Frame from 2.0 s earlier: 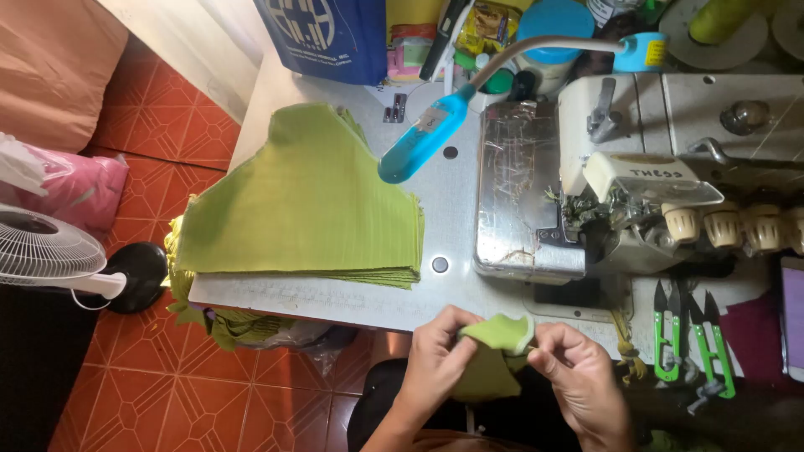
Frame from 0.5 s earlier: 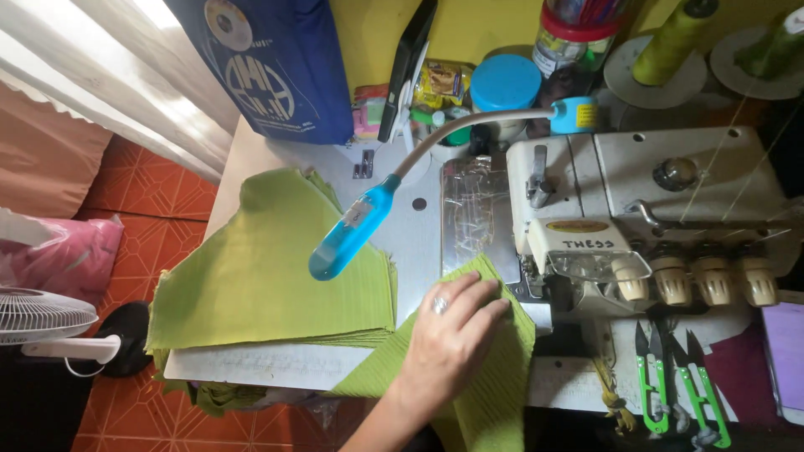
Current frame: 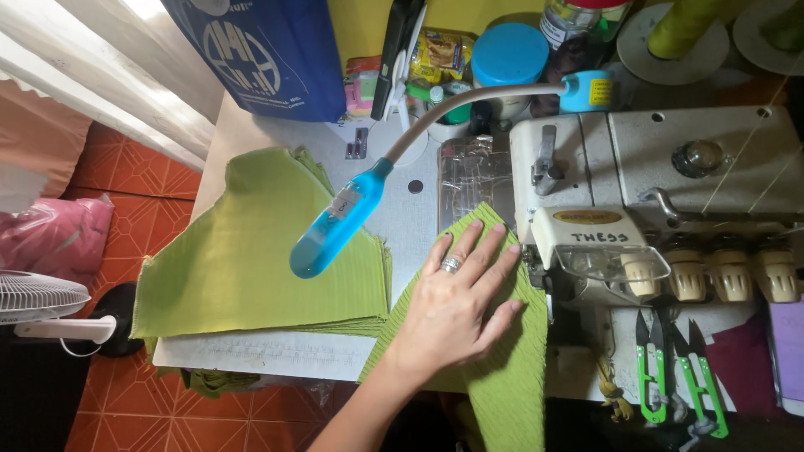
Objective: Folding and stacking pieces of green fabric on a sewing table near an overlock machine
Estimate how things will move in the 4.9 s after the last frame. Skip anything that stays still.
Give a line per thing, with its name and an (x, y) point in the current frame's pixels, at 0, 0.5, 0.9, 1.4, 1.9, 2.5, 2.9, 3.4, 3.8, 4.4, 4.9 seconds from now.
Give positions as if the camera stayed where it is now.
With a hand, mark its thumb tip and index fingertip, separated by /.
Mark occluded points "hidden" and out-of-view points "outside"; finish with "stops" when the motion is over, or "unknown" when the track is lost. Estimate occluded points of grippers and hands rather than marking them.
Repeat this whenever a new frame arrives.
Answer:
green ribbed fabric piece: (490, 333) (484, 313) (472, 286) (480, 260) (483, 288) (469, 273) (451, 224) (438, 227) (439, 224) (422, 247) (430, 243)
left hand: (521, 303)/(518, 245) (505, 235)/(497, 183) (497, 174)/(489, 141) (425, 277)/(417, 299) (493, 363)/(498, 359) (446, 211)/(433, 138) (511, 320)/(497, 269) (488, 247)/(503, 207) (448, 214)/(433, 172) (509, 360)/(510, 303) (492, 291)/(484, 260)

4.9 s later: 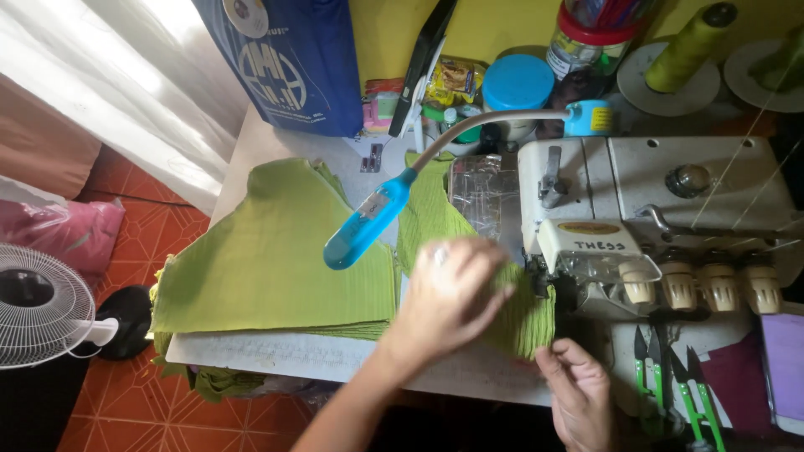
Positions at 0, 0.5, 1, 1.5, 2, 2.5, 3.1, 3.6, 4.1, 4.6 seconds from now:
green ribbed fabric piece: (450, 245) (427, 259) (448, 311) (500, 317) (481, 327) (478, 324) (474, 323) (456, 286) (453, 286) (446, 273)
left hand: (510, 287)/(503, 259) (272, 197)/(259, 187) (420, 255)/(448, 231) (506, 338)/(474, 329) (528, 281)/(526, 276) (548, 288)/(542, 276) (530, 279)/(511, 270) (523, 316)/(535, 286) (548, 336)/(526, 312) (526, 284)/(503, 253)
right hand: (542, 352)/(540, 352) (528, 349)/(524, 352) (527, 347)/(526, 343) (535, 353)/(534, 346) (542, 362)/(543, 337) (572, 348)/(535, 340) (516, 354)/(513, 352) (530, 367)/(557, 341) (551, 361)/(551, 341) (578, 350)/(571, 325)

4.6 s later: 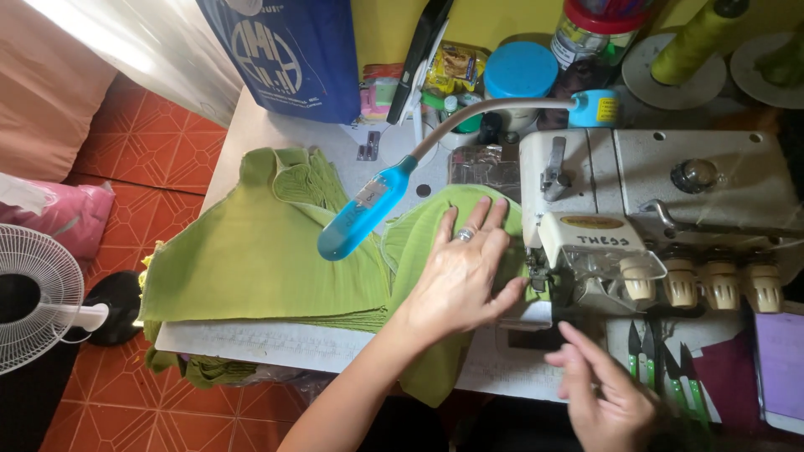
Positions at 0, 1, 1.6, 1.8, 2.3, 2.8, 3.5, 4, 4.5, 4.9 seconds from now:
green ribbed fabric piece: (440, 270) (434, 301) (423, 311) (359, 286) (320, 280) (345, 318) (509, 348) (501, 338) (485, 303) (472, 291)
green thread snips: (686, 389) (567, 349) (549, 362) (700, 395) (693, 359) (698, 376) stops
left hand: (521, 282)/(499, 251) (417, 238)/(411, 213) (400, 239)/(417, 241) (252, 242)/(261, 206) (339, 374)/(393, 334) (488, 402)/(493, 387) (519, 330)/(523, 284) (532, 314)/(523, 239) (512, 227)/(506, 169) (498, 171)/(483, 149)
right hand: (572, 350)/(566, 325) (544, 373)/(584, 331) (543, 376)/(552, 348) (670, 399)/(684, 374) (686, 372)/(733, 363) (528, 437)/(472, 378) (545, 407)/(539, 382) (533, 400)/(514, 384) (529, 399)/(565, 428) (537, 370)/(527, 347)

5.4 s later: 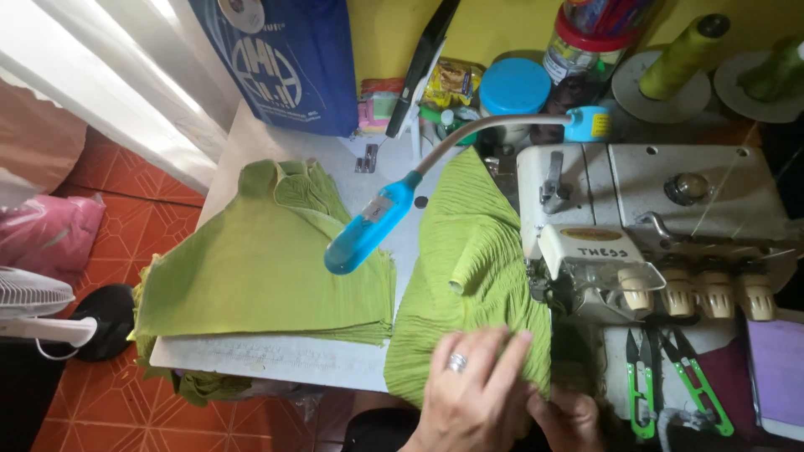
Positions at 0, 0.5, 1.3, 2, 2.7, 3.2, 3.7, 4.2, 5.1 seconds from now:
green ribbed fabric piece: (471, 282) (484, 282) (468, 242) (462, 223) (446, 263) (459, 254) (445, 266) (448, 306) (487, 318)
left hand: (531, 379)/(526, 336) (514, 320)/(498, 263) (526, 330)/(522, 302) (497, 246)/(510, 201) (527, 358)/(536, 317) (497, 298)/(503, 275) (303, 194)/(299, 209) (410, 281)/(429, 265) (543, 290)/(525, 282)
right hand: (528, 390)/(522, 373) (518, 410)/(535, 378) (530, 363)/(535, 333) (492, 352)/(517, 313) (522, 392)/(523, 390) (536, 359)/(529, 361) (523, 359)/(517, 354) (524, 360)/(519, 359) (544, 370)/(531, 354)

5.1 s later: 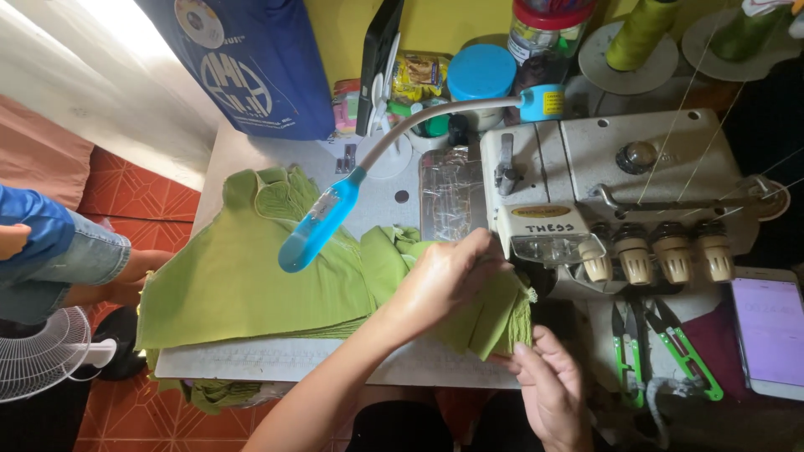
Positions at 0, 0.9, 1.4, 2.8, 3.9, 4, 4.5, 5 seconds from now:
green ribbed fabric piece: (459, 301) (460, 299) (448, 304) (425, 251) (415, 278) (412, 283) (404, 287) (404, 371)
green thread snips: (682, 350) (682, 350) (682, 350) (682, 350) (519, 315) (510, 300) (506, 289) (686, 350)
left hand: (504, 269)/(487, 263) (493, 265)/(489, 262) (483, 285)/(468, 276) (489, 277)/(470, 253) (409, 282)/(392, 253) (401, 289)/(398, 273) (437, 337)/(414, 305) (452, 414)/(449, 412)
right hand: (521, 348)/(508, 333) (540, 338)/(512, 334) (480, 357)/(502, 343) (522, 324)/(516, 308) (514, 325)/(520, 306) (482, 319)/(506, 295) (480, 291)/(485, 289) (648, 356)/(686, 339)

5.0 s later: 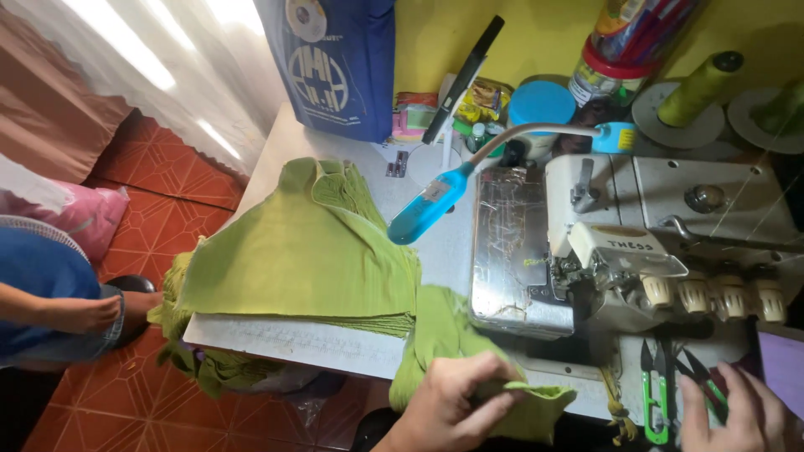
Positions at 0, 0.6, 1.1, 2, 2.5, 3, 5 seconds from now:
green ribbed fabric piece: (459, 358) (479, 403) (458, 416) (300, 252) (320, 242) stops
green ribbed fabric piece: hidden hidden hidden hidden hidden outside (513, 307)
left hand: (522, 393)/(519, 392) (309, 391)/(318, 396) (315, 443)/(332, 420) (178, 291)/(192, 261) (300, 223)/(294, 194) (409, 275)/(405, 274) (542, 320)/(563, 298)
right hand: (682, 383)/(721, 371) (607, 332)/(606, 324) outside/(576, 396) (405, 304)/(373, 288) (435, 424)/(424, 419) outside unknown

